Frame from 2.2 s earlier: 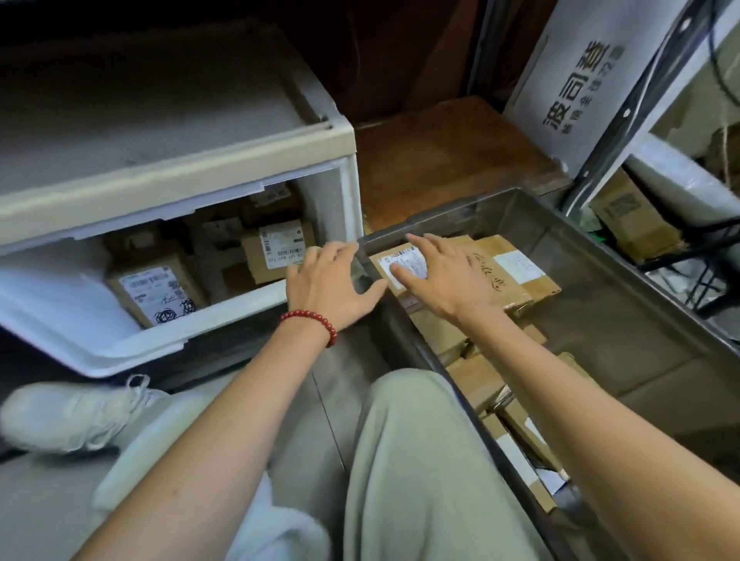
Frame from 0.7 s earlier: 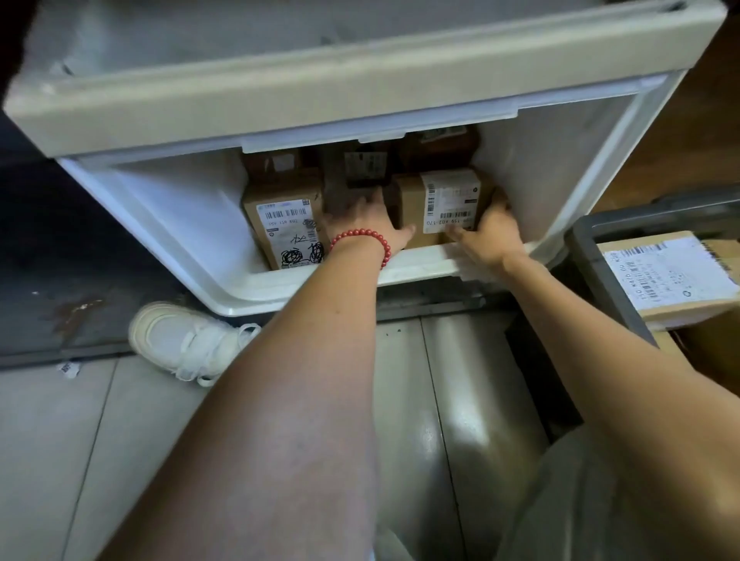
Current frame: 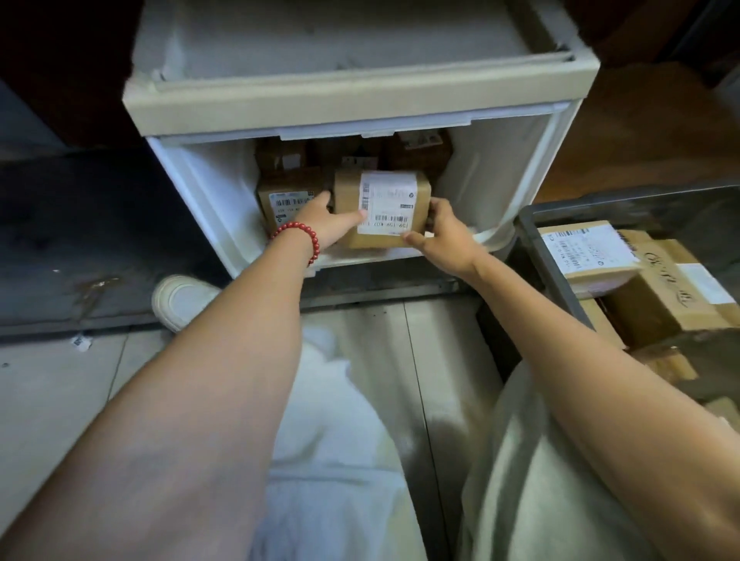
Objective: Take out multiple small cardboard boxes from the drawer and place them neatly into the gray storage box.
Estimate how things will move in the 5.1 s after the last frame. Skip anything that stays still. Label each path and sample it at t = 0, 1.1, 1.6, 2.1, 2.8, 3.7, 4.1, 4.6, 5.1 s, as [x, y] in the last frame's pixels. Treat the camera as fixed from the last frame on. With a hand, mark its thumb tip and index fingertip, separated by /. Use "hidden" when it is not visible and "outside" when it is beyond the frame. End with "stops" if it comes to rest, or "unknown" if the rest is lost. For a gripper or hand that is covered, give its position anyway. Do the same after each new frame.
small taped cardboard box with white label: [383, 206] [465, 235] [473, 248] [547, 236] outside [689, 548] [683, 521] [683, 521] hidden
left hand: [369, 210]/[336, 193] [401, 217]/[382, 220] [386, 199]/[398, 226] [523, 246]/[451, 200] outside [654, 502]/[657, 460] [715, 414]/[690, 388] [532, 260]/[516, 246] [322, 237]/[317, 229]
right hand: [405, 233]/[424, 201] [484, 258]/[520, 191] [493, 244]/[522, 212] [582, 213]/[569, 197] outside [661, 499]/[651, 476] [709, 461]/[713, 445] [579, 287]/[585, 269] [390, 242]/[404, 221]

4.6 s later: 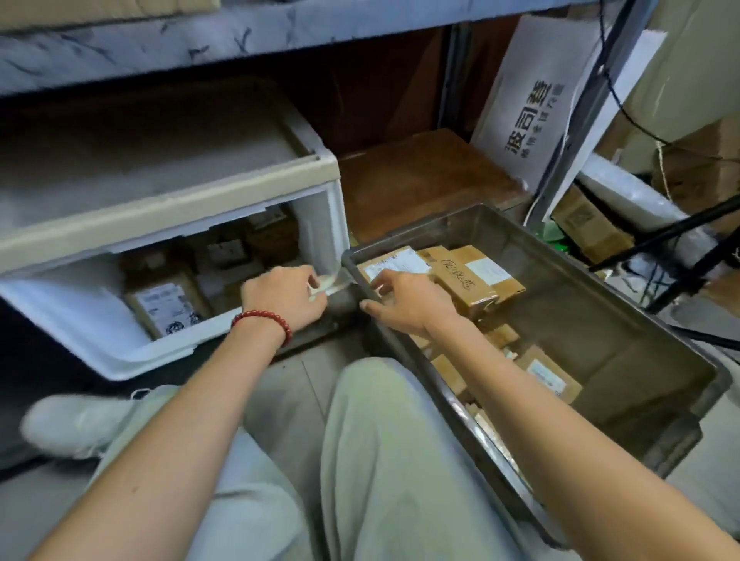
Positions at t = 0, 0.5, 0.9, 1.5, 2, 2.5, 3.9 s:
cardboard box with black-scribbled label: [165, 305] [165, 305] [165, 305] [175, 307] [211, 286] [219, 273] [256, 308]
left hand: [326, 290]/[319, 284] [167, 319]/[164, 313] [163, 315]/[145, 296] [186, 294]/[136, 264] [209, 311]/[170, 281] [203, 295]/[166, 263] [249, 319]/[200, 285]
right hand: [359, 299]/[370, 286] [224, 306]/[239, 288] [205, 297]/[213, 271] [201, 295]/[210, 270] [218, 313]/[234, 286] [228, 298]/[246, 263] [265, 353]/[279, 288]

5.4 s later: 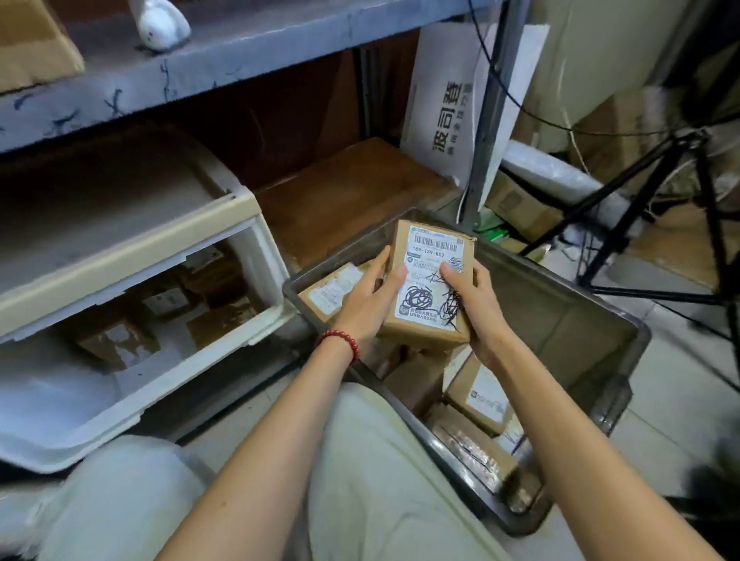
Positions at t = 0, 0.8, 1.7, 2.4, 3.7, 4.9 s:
cardboard box with black-scribbled label: [428, 281] [498, 367] [493, 361] stops
flat cardboard box with large shipping label: [222, 320] [222, 320] [222, 320] [222, 320] [221, 321] [180, 329]
left hand: [410, 263]/[392, 246] [480, 368]/[482, 342] [385, 333]/[375, 312] [143, 400]/[130, 383] [202, 337]/[185, 341] [162, 349]/[141, 337]
right hand: [440, 268]/[452, 258] [502, 370]/[531, 359] [408, 307]/[423, 289] [188, 411]/[207, 378] [222, 320]/[249, 305] [194, 332]/[231, 307]

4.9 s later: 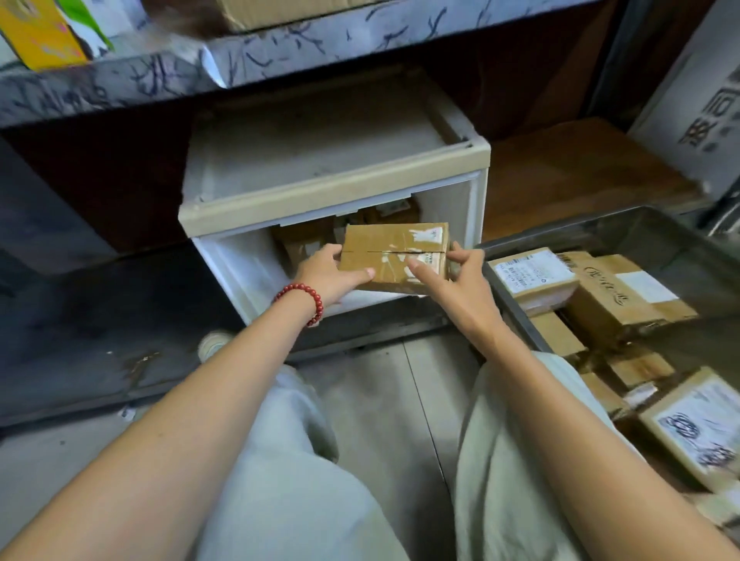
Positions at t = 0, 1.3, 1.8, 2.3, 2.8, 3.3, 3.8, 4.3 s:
flat cardboard box with large shipping label: [394, 257] [413, 276] [524, 267] [731, 336] outside [678, 478] stops
left hand: [375, 269]/[355, 255] [388, 288]/[344, 256] [497, 282]/[452, 224] [673, 325]/[630, 268] [692, 452]/[675, 408] [648, 426]/[641, 389] [470, 300]/[455, 282] [320, 311]/[302, 287]
right hand: [415, 262]/[446, 250] [460, 260]/[465, 257] [571, 248]/[586, 246] outside [686, 423]/[673, 414] [667, 462]/[663, 429] [526, 302]/[540, 281] [390, 300]/[404, 275]

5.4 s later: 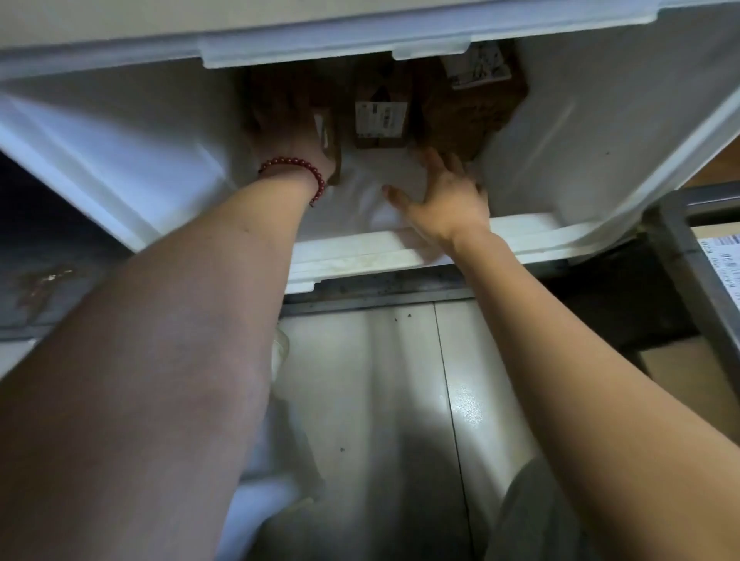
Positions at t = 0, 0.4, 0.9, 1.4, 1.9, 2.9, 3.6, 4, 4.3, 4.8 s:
small cardboard box with torn label remnants: [310, 136] [317, 148] [348, 193] [587, 326] [603, 348] [718, 413] outside outside outside outside
left hand: [334, 144]/[292, 75] [319, 163]/[311, 95] [353, 230]/[324, 139] [721, 549]/[510, 307] [434, 314]/[370, 301] [653, 436]/[494, 253] outside outside outside outside
right hand: [390, 183]/[418, 141] [404, 206]/[425, 158] [446, 254]/[486, 159] [620, 422]/[736, 260] outside unknown

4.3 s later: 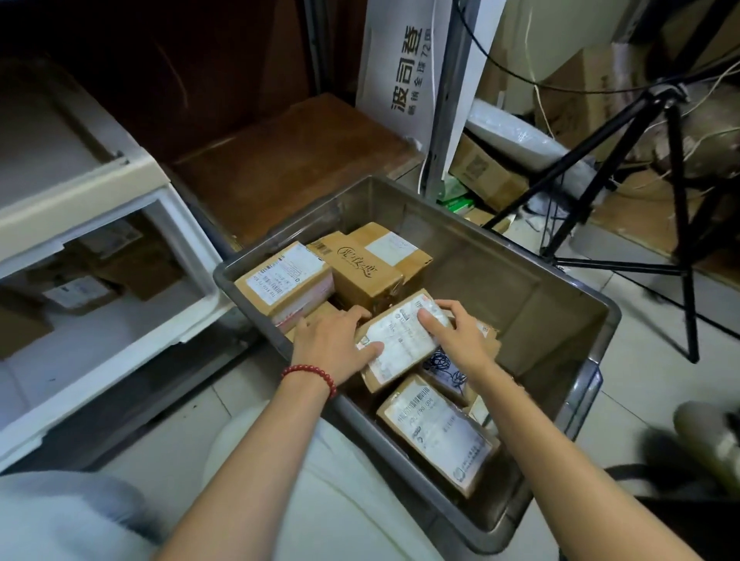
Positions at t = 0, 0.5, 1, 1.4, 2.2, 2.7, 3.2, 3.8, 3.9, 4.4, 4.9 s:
small cardboard box with torn label remnants: [402, 339] [372, 362] stops
taped cardboard box with handwriting on label and side: [118, 245] [118, 245] [118, 245] [118, 245] [118, 245] [111, 247] [111, 256] [92, 290] [82, 297] [91, 370] [67, 367]
left hand: [382, 336]/[369, 306] [326, 319]/[313, 295] [171, 339]/[152, 317] [79, 385]/[48, 359] [105, 318]/[80, 291] [112, 290]/[72, 258] [93, 277]/[70, 280] [74, 293]/[63, 309] [57, 298]/[59, 316] [14, 388]/[32, 382] outside
right hand: [419, 310]/[427, 304] [374, 333]/[386, 320] [254, 310]/[277, 279] [94, 369]/[117, 320] [140, 304]/[148, 260] [122, 280]/[152, 227] [134, 257]/[153, 260] [75, 283]/[128, 278] [58, 291]/[128, 275] [98, 351]/[147, 316] [113, 359]/[160, 303]

